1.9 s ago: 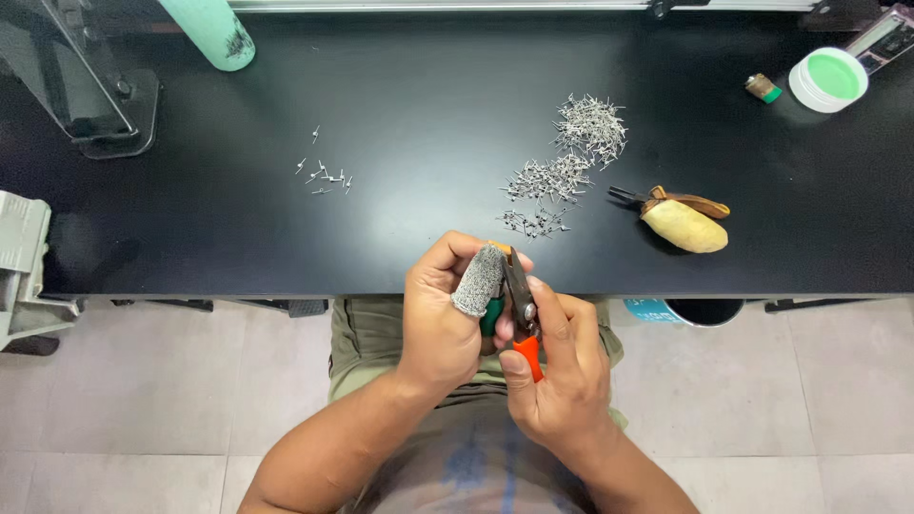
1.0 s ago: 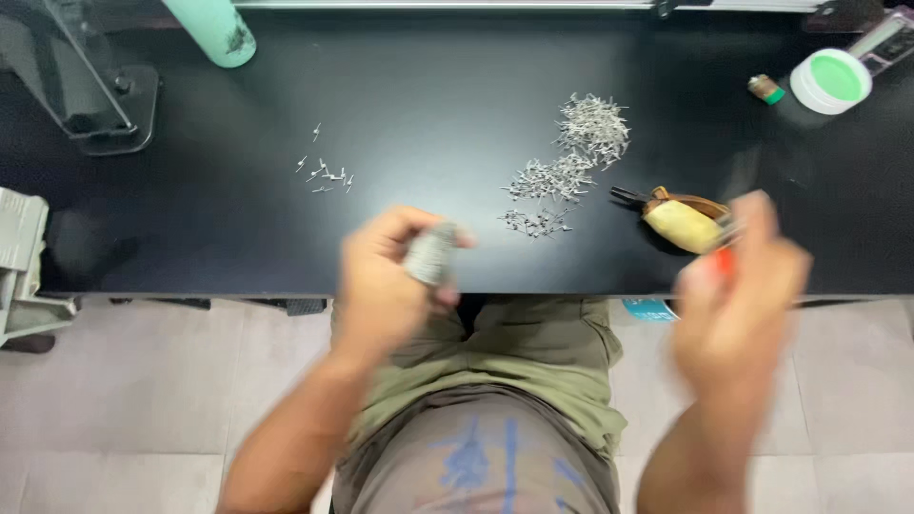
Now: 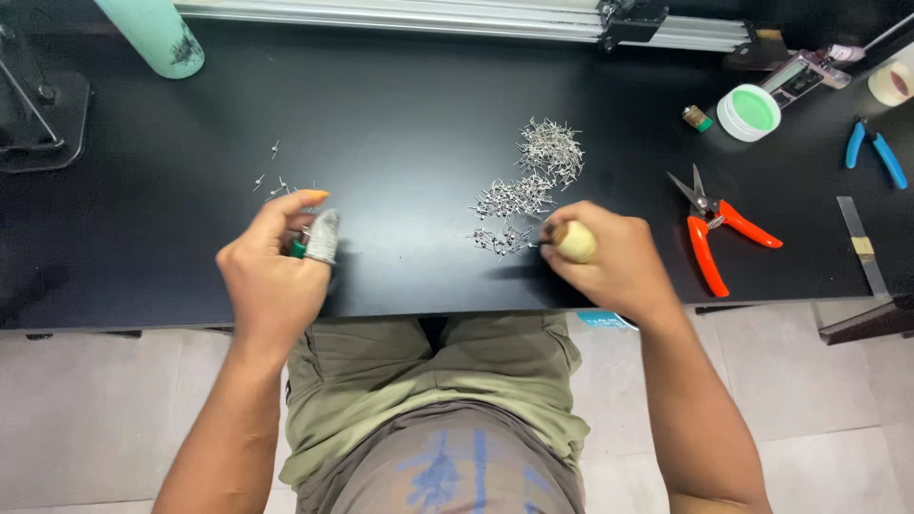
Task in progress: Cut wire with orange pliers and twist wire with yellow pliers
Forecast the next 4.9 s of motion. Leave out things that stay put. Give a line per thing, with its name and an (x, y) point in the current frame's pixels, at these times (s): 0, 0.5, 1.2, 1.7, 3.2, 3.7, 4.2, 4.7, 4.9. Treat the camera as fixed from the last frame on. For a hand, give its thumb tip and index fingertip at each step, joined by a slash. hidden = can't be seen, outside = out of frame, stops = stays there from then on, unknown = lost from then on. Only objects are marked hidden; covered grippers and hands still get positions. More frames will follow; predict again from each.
yellow-handled pliers: (571, 238) (580, 167) (603, 196) (579, 310) (503, 372) (502, 371) (507, 377) stops
green-handled pin holder: (299, 246) (307, 255) (426, 297) hidden hidden (424, 333) (420, 330) stops
left hand: (326, 219)/(322, 201) (335, 233)/(331, 209) (456, 290)/(460, 264) (488, 321)/(504, 317) (424, 341)/(460, 300) (454, 325)/(466, 304) (424, 331)/(462, 305) (465, 319)/(474, 308) (443, 326)/(466, 303)
right hand: (540, 261)/(546, 223) (548, 180)/(560, 155) (546, 207)/(574, 175) (519, 316)/(551, 284) (484, 381)/(483, 326) (483, 374)/(488, 325) (487, 381)/(490, 328) (485, 374)/(486, 320) (491, 384)/(487, 329)

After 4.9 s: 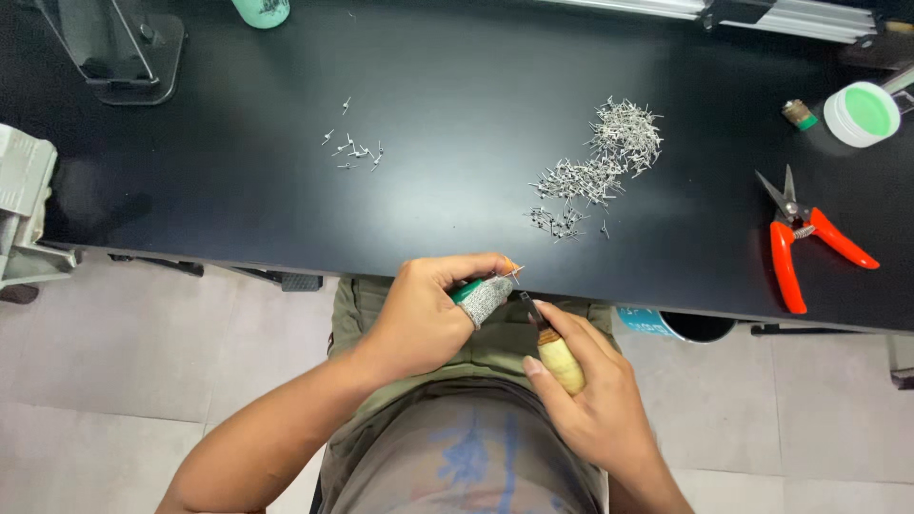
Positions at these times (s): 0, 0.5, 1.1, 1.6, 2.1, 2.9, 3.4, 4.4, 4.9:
yellow-handled pliers: (556, 353) (552, 350) (546, 354) (541, 359) (540, 358) (626, 222) (636, 311) (547, 340) (550, 340)
green-handled pin holder: (466, 291) (471, 300) (470, 298) (465, 291) (468, 298) (322, 184) (371, 219) (472, 291) (470, 291)
small silver wire piece: (517, 271) (523, 279) (521, 281) (515, 277) (519, 288) (353, 157) hidden hidden hidden
small silver wire piece: hidden hidden hidden hidden hidden hidden (575, 301) (515, 273) (526, 263)
left hand: (491, 296)/(517, 276) (502, 295)/(517, 278) (502, 303)/(520, 285) (479, 302)/(513, 281) (504, 305)/(518, 289) (334, 183)/(333, 131) (541, 303)/(573, 300) (510, 290)/(521, 270) (460, 301)/(518, 261)
right hand: (532, 360)/(535, 305) (528, 355)/(536, 301) (524, 359)/(529, 306) (520, 368)/(523, 314) (518, 367)/(523, 312) (603, 231)/(613, 203) (578, 301)/(608, 285) (523, 346)/(530, 294) (527, 346)/(535, 293)

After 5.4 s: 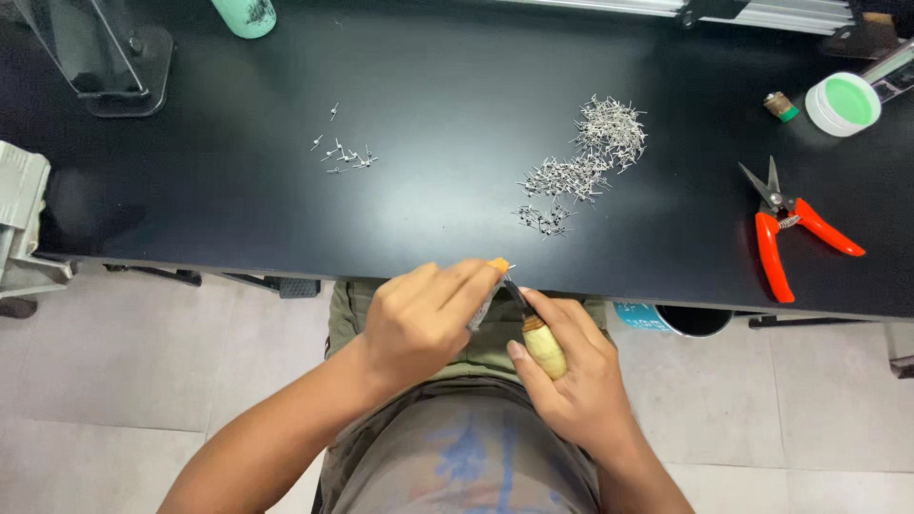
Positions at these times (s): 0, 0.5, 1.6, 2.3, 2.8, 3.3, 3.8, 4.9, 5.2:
yellow-handled pliers: (540, 341) (538, 340) (542, 341) (548, 334) (539, 340) (546, 339) (571, 387) (556, 394) (558, 387)
green-handled pin holder: (457, 290) (455, 289) (463, 289) (469, 307) (474, 319) hidden hidden hidden hidden
small silver wire piece: (510, 267) (509, 270) (514, 275) hidden hidden hidden (478, 409) (474, 411) (472, 402)
left hand: (461, 278)/(498, 265) (502, 288)/(511, 288) (482, 298)/(512, 277) (457, 304)/(502, 276) (491, 280)/(501, 285) (474, 302)/(480, 288) (470, 413)/(455, 413) (467, 411)/(447, 416) (459, 395)/(430, 414)
right hand: (518, 345)/(524, 292) (516, 342)/(525, 293) (520, 348)/(524, 297) (526, 345)/(529, 291) (520, 347)/(520, 295) (533, 336)/(527, 293) (574, 396)/(537, 376) (547, 405)/(527, 384) (559, 386)/(544, 371)

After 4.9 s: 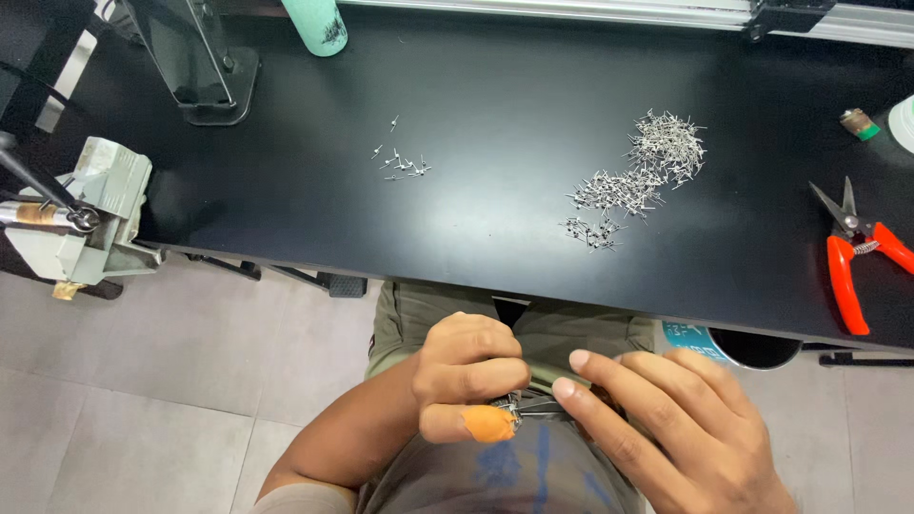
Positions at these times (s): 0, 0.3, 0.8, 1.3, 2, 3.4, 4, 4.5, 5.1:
yellow-handled pliers: (597, 400) (599, 394) (689, 243) (641, 222) (664, 326) (577, 354) (575, 349) (573, 352) (579, 346)
green-handled pin holder: hidden hidden hidden (421, 242) hidden (501, 302) hidden hidden hidden
small silver wire piece: (514, 408) (513, 398) (427, 162) (466, 154) stops
left hand: (507, 408)/(487, 411) (500, 391)/(471, 407) (395, 175)/(383, 159) (446, 237)/(456, 203) (557, 344)/(594, 325) (538, 303)/(552, 280) (487, 312)/(542, 272) (494, 293)/(541, 274) (527, 293)/(544, 275)
right hand: (587, 411)/(567, 387) (600, 394)/(585, 376) (651, 256)/(668, 218) (620, 240)/(625, 210) (605, 330)/(634, 307) (553, 357)/(563, 306) (552, 350)/(562, 302) (549, 352)/(561, 302) (557, 348)/(565, 297)

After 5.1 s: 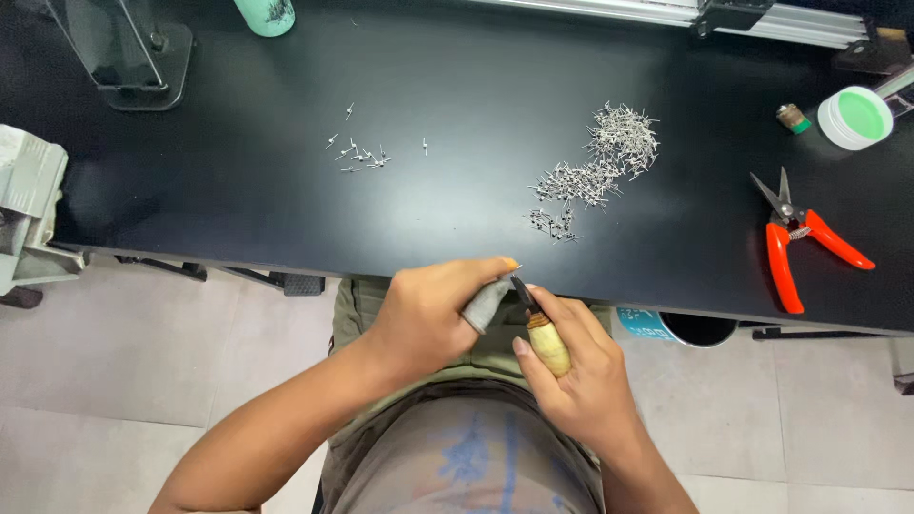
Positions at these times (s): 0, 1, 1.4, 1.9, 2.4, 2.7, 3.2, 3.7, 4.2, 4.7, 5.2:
yellow-handled pliers: (544, 338) (546, 347) (546, 346) (550, 343) (548, 345) (548, 348) (560, 341) (570, 391) (569, 389) (693, 252) (594, 232)
green-handled pin holder: hidden (472, 299) (463, 294) (470, 296) (468, 306) (483, 326) hidden hidden hidden hidden (328, 178)
small silver wire piece: (516, 268) (516, 274) (509, 274) (506, 268) (497, 285) (496, 305) (493, 347) (488, 403) (490, 403) hidden hidden
left hand: (492, 287)/(509, 268) (468, 306)/(511, 272) (484, 299)/(511, 276) (461, 296)/(496, 266) (495, 305)/(493, 266) (502, 280)/(508, 290) (484, 318)/(491, 301) (471, 403)/(461, 395) (476, 405)/(470, 386) (412, 210)/(415, 182) (345, 173)/(338, 127)
right hand: (523, 341)/(529, 290) (524, 352)/(530, 298) (523, 354)/(526, 302) (525, 352)/(527, 298) (524, 353)/(526, 301) (527, 354)/(529, 301) (556, 351)/(546, 306) (571, 385)/(542, 376) (566, 397)/(541, 375) (627, 261)/(704, 187) (581, 247)/(580, 223)

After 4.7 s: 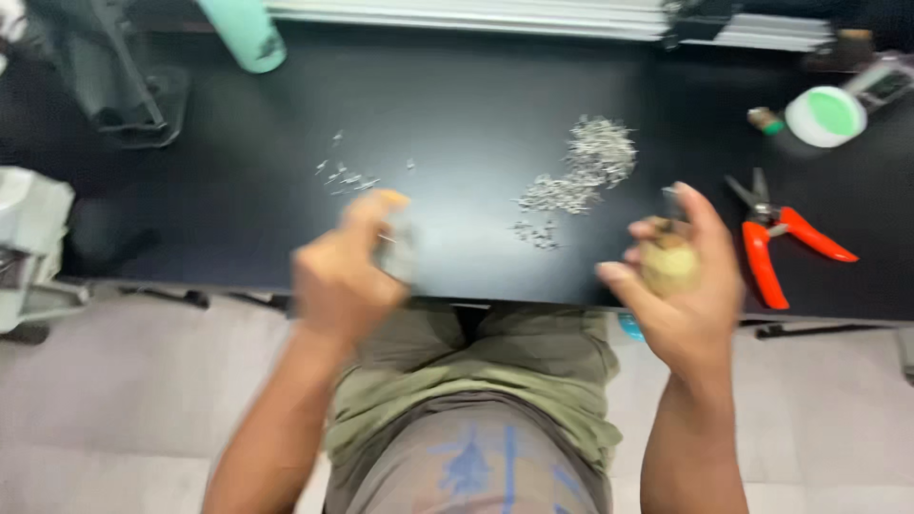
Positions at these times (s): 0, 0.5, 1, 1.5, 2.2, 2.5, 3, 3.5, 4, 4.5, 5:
yellow-handled pliers: (668, 254) (577, 240) (582, 239) (632, 242) (599, 309) (599, 312) (538, 349) (533, 351) (533, 354) (534, 353) (536, 361)
green-handled pin holder: hidden (318, 202) (360, 255) (511, 286) (495, 325) (495, 326) (460, 303) (460, 309) (457, 307) stops
small silver wire piece: hidden hidden hidden hidden (536, 314) (537, 318) (503, 276) stops
left hand: (398, 228)/(399, 201) (334, 196)/(326, 154) (386, 247)/(382, 207) (517, 289)/(536, 270) (529, 323)/(541, 303) (522, 326)/(537, 311) (496, 299)/(506, 282) (491, 307)/(505, 288) (456, 314)/(494, 278) (495, 306)/(507, 291) (482, 303)/(503, 292)
right hand: (607, 266)/(674, 192) (566, 255)/(563, 232) (571, 255)/(571, 230) (573, 252)/(600, 220) (544, 309)/(568, 286) (541, 314)/(570, 290) (514, 358)/(520, 301) (510, 358)/(515, 306) (513, 359)/(518, 307) (512, 353)/(520, 305) (514, 368)/(519, 316)

